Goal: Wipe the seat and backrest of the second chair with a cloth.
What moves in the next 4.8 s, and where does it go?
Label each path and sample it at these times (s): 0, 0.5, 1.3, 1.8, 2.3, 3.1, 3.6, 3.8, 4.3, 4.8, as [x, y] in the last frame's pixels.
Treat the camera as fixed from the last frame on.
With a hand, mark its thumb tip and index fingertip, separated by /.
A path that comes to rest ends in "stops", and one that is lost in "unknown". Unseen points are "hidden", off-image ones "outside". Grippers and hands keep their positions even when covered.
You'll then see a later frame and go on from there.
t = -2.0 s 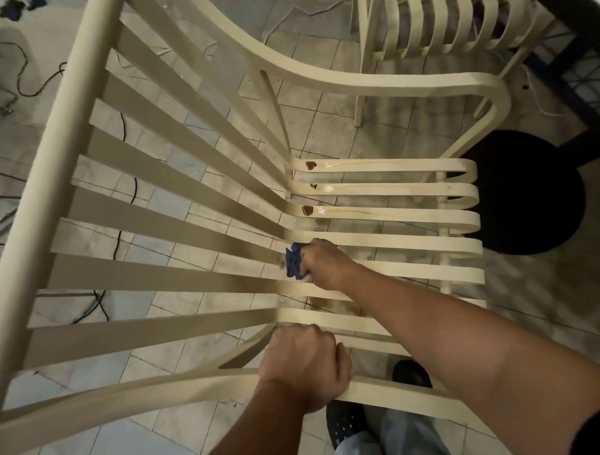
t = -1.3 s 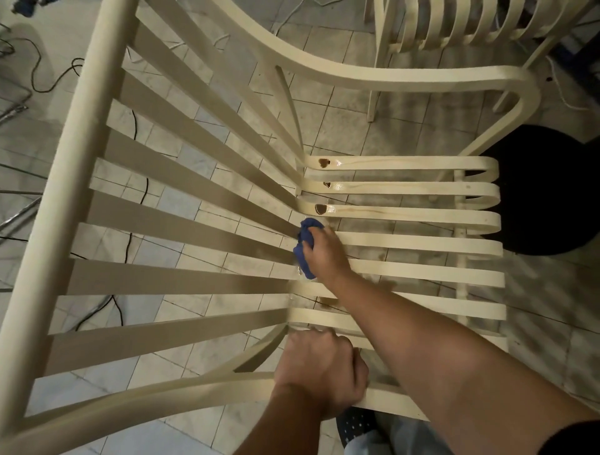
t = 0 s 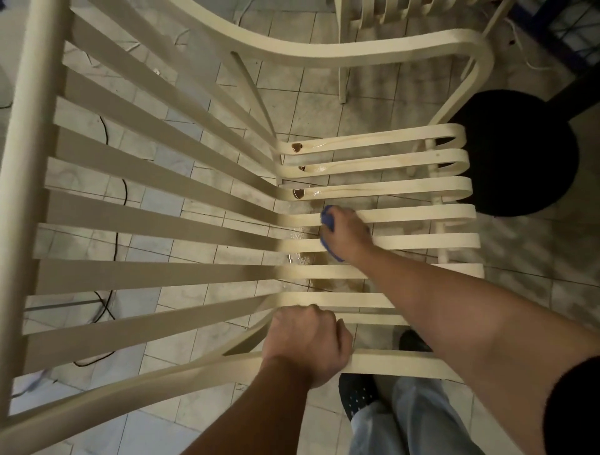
blue cleaning cloth: [329, 228] [330, 217] [464, 191] [397, 197] [351, 198] [429, 193] [424, 191] [380, 195] [371, 195] [354, 194]
left hand: [349, 319]/[323, 337] [351, 320]/[325, 335] [350, 320]/[326, 331] [348, 319]/[324, 333] [348, 317]/[320, 336] [345, 255]/[327, 225] [342, 259]/[324, 228] stops
right hand: [320, 227]/[321, 220] [343, 185]/[315, 195] [449, 201]/[470, 182] [349, 206]/[362, 184] [325, 211]/[333, 187] [405, 205]/[415, 179] [393, 208]/[402, 182] [345, 215]/[351, 199] [350, 213]/[356, 198] [329, 216]/[333, 201]

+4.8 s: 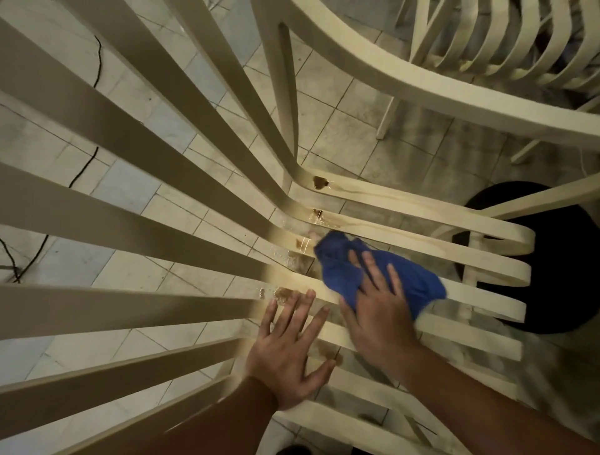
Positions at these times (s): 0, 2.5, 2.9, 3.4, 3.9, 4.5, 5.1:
blue cleaning cloth: [375, 273] [288, 242] [330, 267] [472, 306] [598, 317] [495, 277] [436, 258]
left hand: [329, 358]/[320, 304] [304, 379]/[292, 345] [333, 361]/[319, 310] [333, 362]/[323, 306] stops
right hand: [334, 292]/[343, 268] [265, 258]/[272, 245] [329, 293]/[322, 267] [499, 292]/[485, 299] outside/[599, 305] [446, 271]/[473, 250] [376, 252]/[398, 230]

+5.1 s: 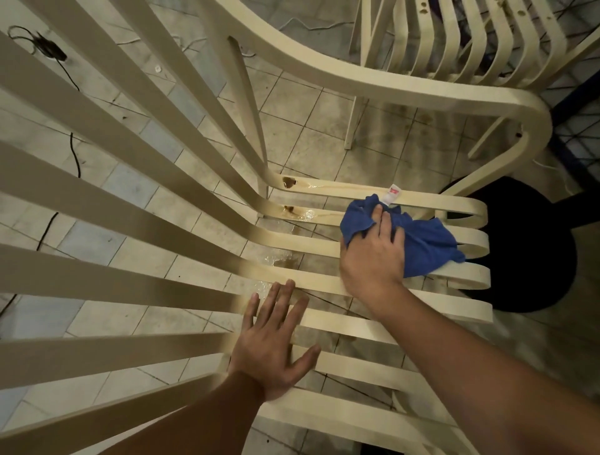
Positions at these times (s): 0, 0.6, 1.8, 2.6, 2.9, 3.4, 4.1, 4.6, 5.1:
blue cleaning cloth: [401, 235] [394, 232] [366, 233] [433, 242] [371, 234] [329, 230] [314, 224] [365, 227] [347, 221]
right hand: [347, 236]/[365, 216] [353, 236]/[371, 211] [330, 240]/[346, 214] [403, 252]/[423, 223] [337, 243]/[352, 212] [307, 244]/[316, 214] [281, 232]/[290, 203] [345, 241]/[354, 215] [313, 236]/[323, 210]

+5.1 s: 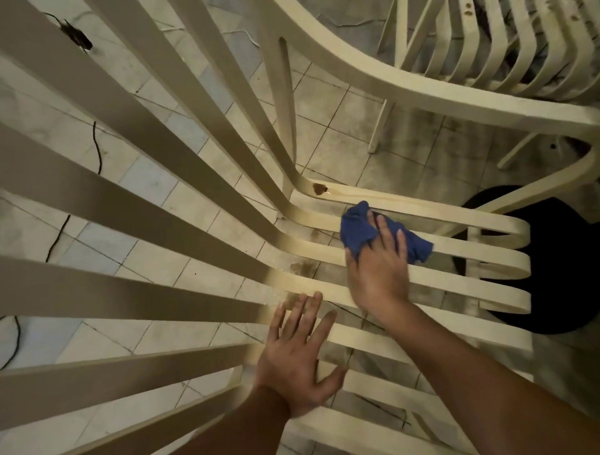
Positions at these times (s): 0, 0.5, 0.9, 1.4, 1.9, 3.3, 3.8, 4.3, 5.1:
blue cleaning cloth: [380, 235] [341, 229] [444, 255] [533, 238] [434, 219] [347, 197] [433, 205] [328, 191] [396, 206]
right hand: [344, 248]/[354, 221] [327, 257]/[327, 221] [454, 286]/[430, 262] [512, 255]/[510, 241] [399, 225]/[398, 190] [310, 206]/[312, 172] [412, 221]/[421, 183] [302, 202]/[316, 163] [381, 229]/[383, 189]

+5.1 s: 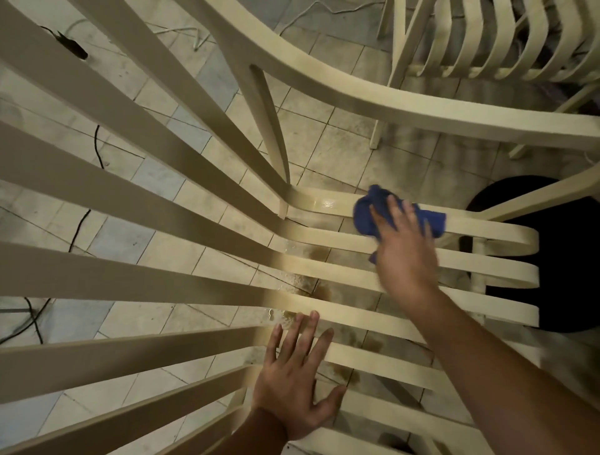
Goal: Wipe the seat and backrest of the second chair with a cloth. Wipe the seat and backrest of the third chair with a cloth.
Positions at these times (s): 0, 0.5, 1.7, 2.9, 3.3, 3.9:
blue cleaning cloth: [394, 217] [386, 211] [353, 192] [254, 165] [321, 207] outside
left hand: [340, 383]/[324, 326] [341, 385]/[326, 326] [340, 387]/[325, 327] [342, 386]/[327, 329] [341, 386]/[328, 330] [364, 391]/[327, 352]
right hand: [378, 241]/[379, 200] [360, 227]/[360, 187] [357, 223]/[345, 184] [255, 208]/[250, 163] [316, 229]/[310, 197] outside/[598, 450]

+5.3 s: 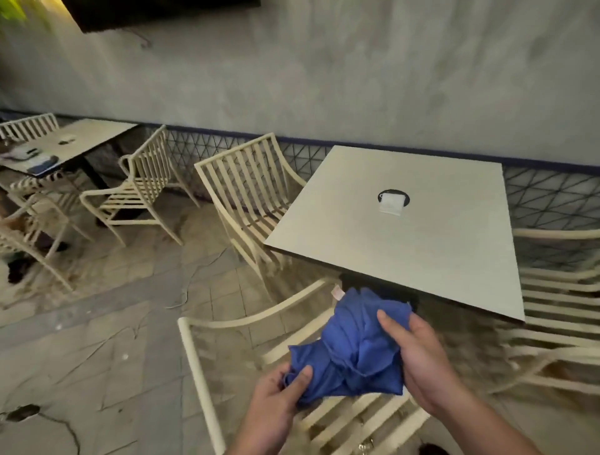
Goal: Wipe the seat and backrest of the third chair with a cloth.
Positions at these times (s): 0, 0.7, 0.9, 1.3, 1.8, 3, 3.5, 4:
blue cleaning cloth: [352, 349] [280, 441] [255, 431] [177, 318] [105, 246] [160, 141] [186, 103] [203, 130]
left hand: [316, 382]/[316, 378] [203, 415]/[223, 413] [192, 384]/[211, 383] [136, 291]/[146, 295] [60, 273]/[69, 276] [156, 140]/[162, 143] [186, 76]/[182, 84] [202, 118]/[204, 123]
right hand: [378, 317]/[367, 312] [364, 398]/[344, 383] [337, 377]/[314, 377] [248, 295]/[242, 317] [131, 219]/[138, 206] [182, 126]/[172, 107] [213, 72]/[220, 91] [217, 121]/[227, 123]

